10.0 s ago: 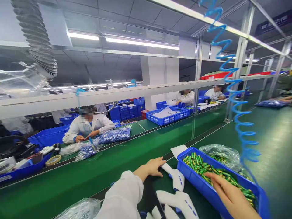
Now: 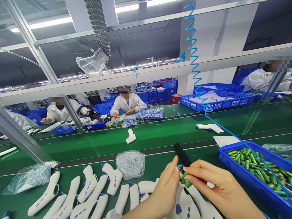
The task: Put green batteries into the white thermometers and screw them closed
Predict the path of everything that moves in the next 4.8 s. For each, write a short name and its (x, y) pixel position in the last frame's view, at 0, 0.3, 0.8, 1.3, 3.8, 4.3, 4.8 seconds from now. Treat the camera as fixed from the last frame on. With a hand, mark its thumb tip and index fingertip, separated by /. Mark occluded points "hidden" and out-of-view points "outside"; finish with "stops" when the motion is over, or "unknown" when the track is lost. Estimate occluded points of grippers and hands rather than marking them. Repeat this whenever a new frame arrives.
white thermometer with blue buttons: (182, 201) (185, 206) (188, 208) (186, 205) hidden hidden hidden
white thermometer with blue buttons: hidden hidden hidden hidden outside (190, 210) (191, 201)
handful of green batteries: (186, 180) (188, 183) (200, 192) (184, 181) hidden hidden hidden
left hand: (177, 165)/(175, 159) (179, 169)/(178, 162) (180, 171)/(181, 164) (172, 167)/(176, 161) (180, 185)/(173, 168) (176, 176)/(176, 166) (185, 164)/(179, 153)
right hand: (188, 173)/(179, 170) (189, 177)/(180, 175) (194, 180)/(194, 181) (188, 175)/(186, 168) unknown

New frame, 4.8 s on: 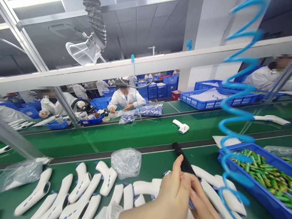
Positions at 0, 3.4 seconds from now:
white thermometer with blue buttons: (150, 187) (158, 178)
left hand: (184, 170)/(178, 155) (134, 179)/(144, 172)
right hand: (189, 183)/(176, 171) (264, 164)/(273, 172)

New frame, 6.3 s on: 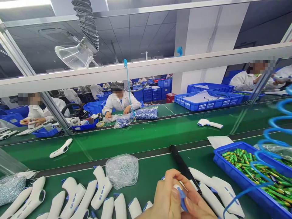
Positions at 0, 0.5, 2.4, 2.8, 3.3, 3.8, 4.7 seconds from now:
white thermometer with blue buttons: (180, 199) (148, 128) (204, 118) stops
white thermometer with blue buttons: hidden hidden (261, 169) (267, 173) (266, 174) (257, 172) (198, 119)
handful of green batteries: hidden hidden (277, 181) (278, 175) hidden hidden hidden
left hand: (175, 187)/(179, 174) (166, 140)/(166, 137) (245, 158)/(247, 163) (244, 162)/(246, 165) (236, 162)/(243, 169) (241, 162)/(240, 164) (205, 199)/(212, 192)

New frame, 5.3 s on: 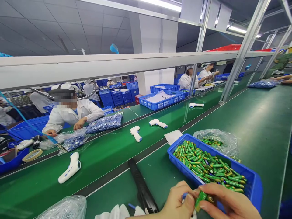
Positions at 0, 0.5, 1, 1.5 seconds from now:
white thermometer with blue buttons: (192, 212) (183, 212) (181, 210) (181, 210)
left hand: (189, 194)/(194, 204) (179, 180)/(186, 194) (176, 174)/(184, 189) (177, 174)/(184, 188)

